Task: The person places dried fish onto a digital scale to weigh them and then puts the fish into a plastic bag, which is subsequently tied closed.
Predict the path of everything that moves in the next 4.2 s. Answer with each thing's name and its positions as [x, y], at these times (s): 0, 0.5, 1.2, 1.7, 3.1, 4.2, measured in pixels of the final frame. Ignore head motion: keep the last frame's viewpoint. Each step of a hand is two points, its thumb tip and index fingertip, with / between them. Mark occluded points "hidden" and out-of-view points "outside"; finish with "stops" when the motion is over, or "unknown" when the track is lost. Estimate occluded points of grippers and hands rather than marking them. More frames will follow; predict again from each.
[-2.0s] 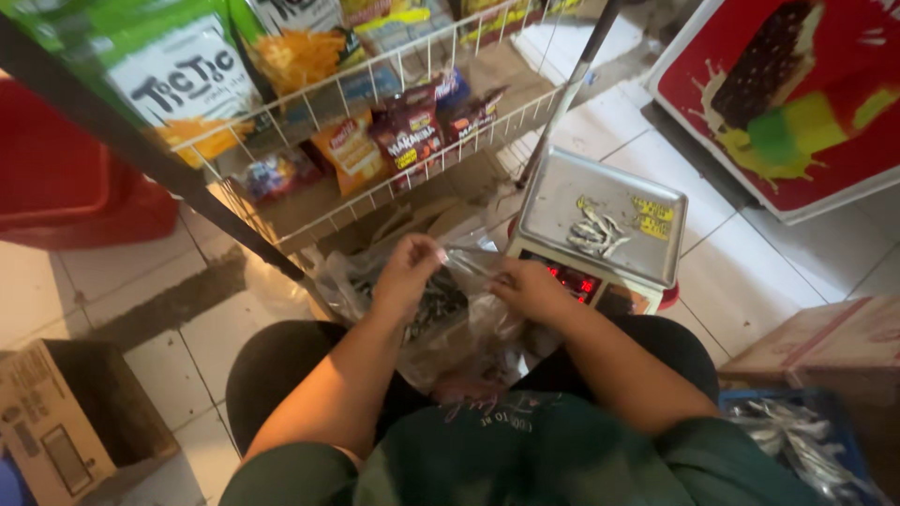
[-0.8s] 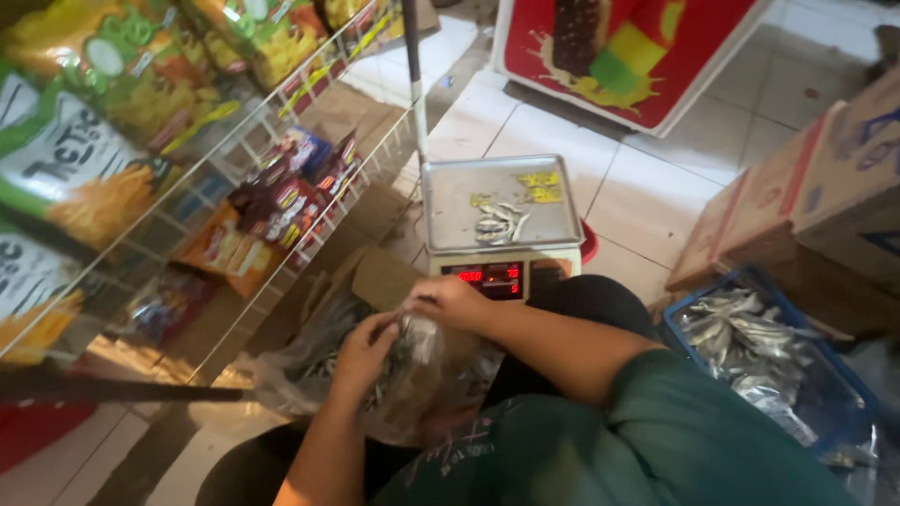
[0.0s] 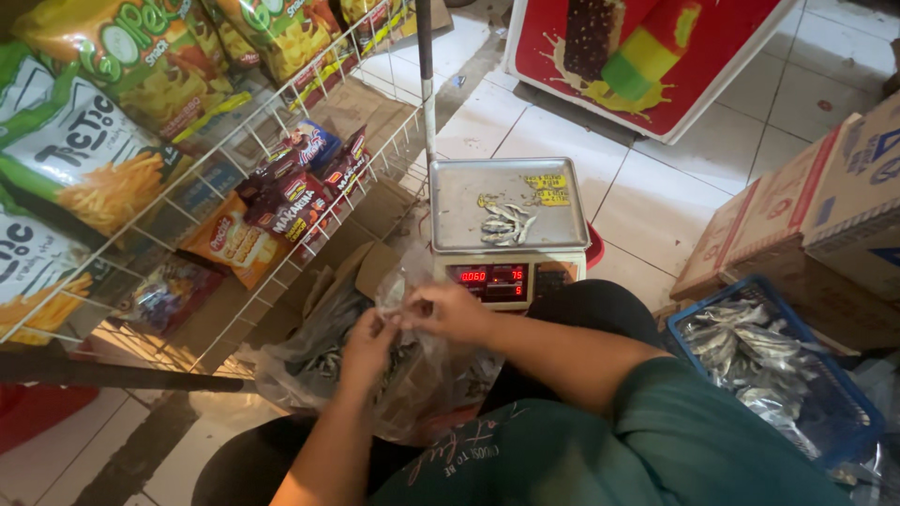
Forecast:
small clear plastic bag: [399, 298] [405, 314] [407, 315] [404, 328] [386, 320] [390, 335]
bunch of dried fish: [506, 224] [506, 224] [506, 224] [506, 224] [501, 228] [469, 227]
left hand: [397, 319]/[395, 324] [395, 325]/[387, 332] [399, 309]/[408, 309] [394, 308]/[407, 311] [368, 308]/[368, 308] [376, 318]/[383, 319]
right hand: [407, 328]/[409, 310] [412, 315]/[416, 297] [411, 307]/[406, 284] [419, 356]/[408, 334] [516, 231]/[523, 223] [405, 332]/[400, 324]

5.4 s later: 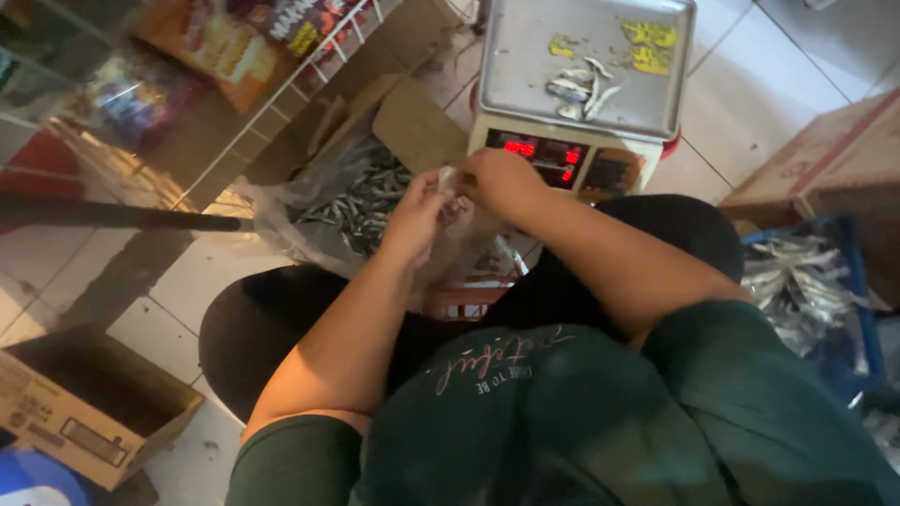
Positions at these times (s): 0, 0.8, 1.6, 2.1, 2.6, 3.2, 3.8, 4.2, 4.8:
small clear plastic bag: [450, 194] [452, 207] [447, 205] [447, 205] [445, 203] [466, 196] stops
bunch of dried fish: [581, 89] [584, 96] [580, 96] [570, 103] [525, 104] hidden hidden hidden hidden
right hand: [460, 191]/[465, 177] [590, 98]/[592, 95] [581, 109]/[581, 103] [580, 109]/[581, 104] [539, 100]/[546, 94] [507, 163]/[502, 151] [589, 101]/[591, 95] [502, 171]/[506, 158] [579, 129]/[582, 109]

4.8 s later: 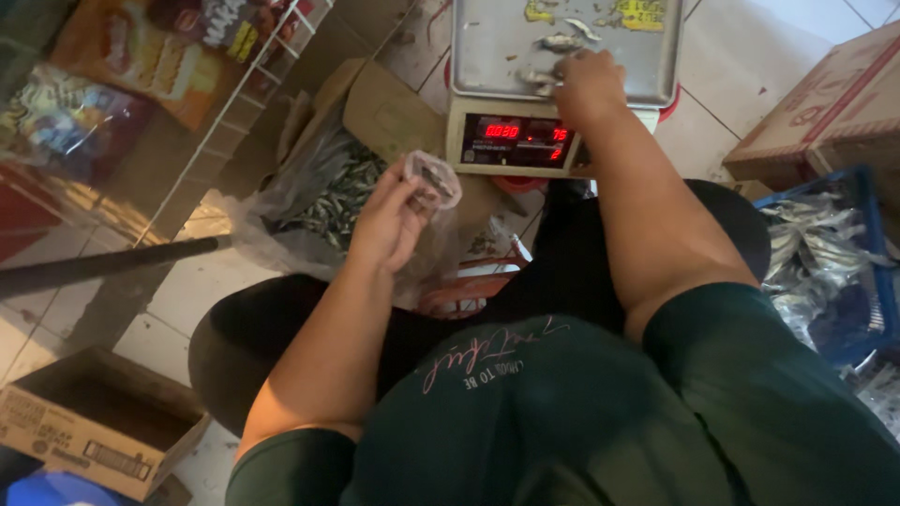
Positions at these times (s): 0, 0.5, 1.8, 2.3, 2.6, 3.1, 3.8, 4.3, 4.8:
thick silver dried fish: [558, 42] [558, 42] [558, 42] [558, 42] [558, 42] [505, 92] [423, 169] hidden hidden
long silver dried fish: hidden hidden [582, 77] [474, 145] hidden hidden hidden hidden hidden
left hand: [413, 183]/[418, 158] [405, 183]/[409, 160] [406, 187]/[412, 162] [422, 188]/[421, 165] [431, 191]/[431, 165] [415, 188]/[426, 165] [413, 181]/[408, 156] [429, 190]/[425, 160] [407, 182]/[408, 154]
right hand: [557, 91]/[559, 67] [563, 73]/[564, 63] [608, 66]/[608, 61] [508, 139]/[510, 126] [447, 185]/[446, 171] [551, 65]/[541, 44] [448, 162]/[458, 145] [437, 180]/[444, 164] [552, 106]/[551, 83]

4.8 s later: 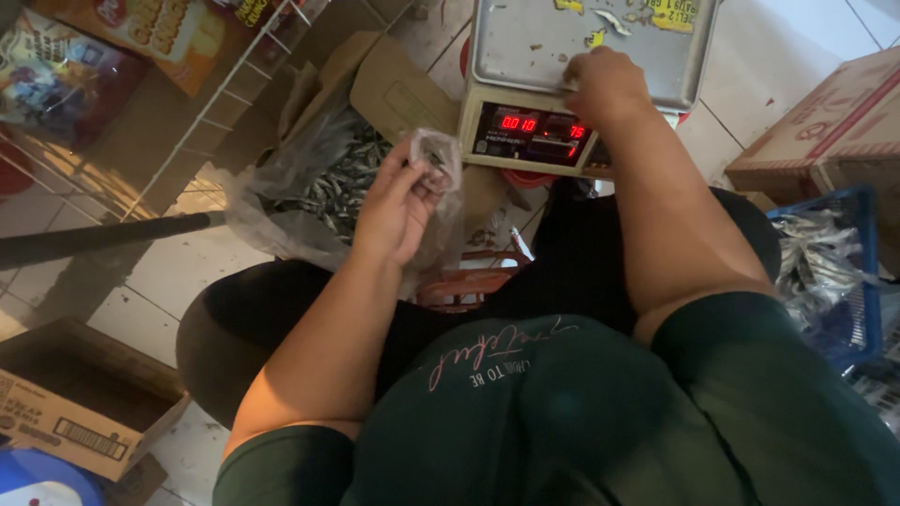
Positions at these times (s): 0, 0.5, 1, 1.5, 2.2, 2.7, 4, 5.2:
small clear plastic bag: [436, 166] [439, 170] [450, 170] [444, 164] [470, 161] [471, 181] [475, 150] [530, 307]
small curved dried fish: [613, 22] [613, 22] [613, 22] [560, 71] [489, 136] hidden hidden hidden
left hand: [417, 166]/[420, 136] [421, 172]/[424, 140] [435, 172]/[435, 141] [429, 168]/[428, 135] [454, 158]/[453, 120] [452, 173]/[465, 134] [442, 177]/[420, 132] [408, 345]/[495, 278]
right hand: [569, 98]/[569, 74] [539, 93]/[543, 77] [495, 119]/[497, 104] [591, 40]/[606, 28] [526, 131]/[520, 114] [491, 213]/[465, 163] [625, 134]/[648, 59] [557, 208]/[546, 186]

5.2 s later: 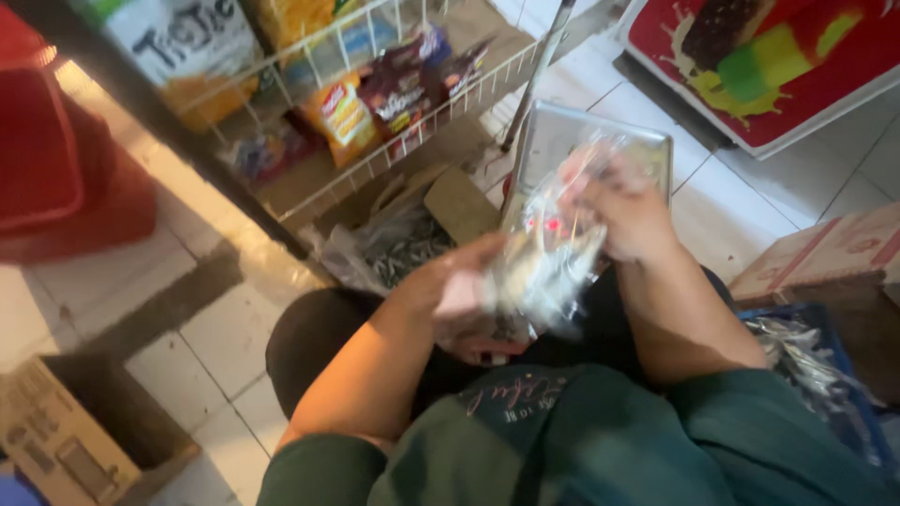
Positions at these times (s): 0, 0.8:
small clear plastic bag: [546, 253] [499, 260]
left hand: [464, 261]/[522, 235] [509, 244]/[513, 269]
right hand: [563, 186]/[556, 177] [525, 199]/[523, 161]

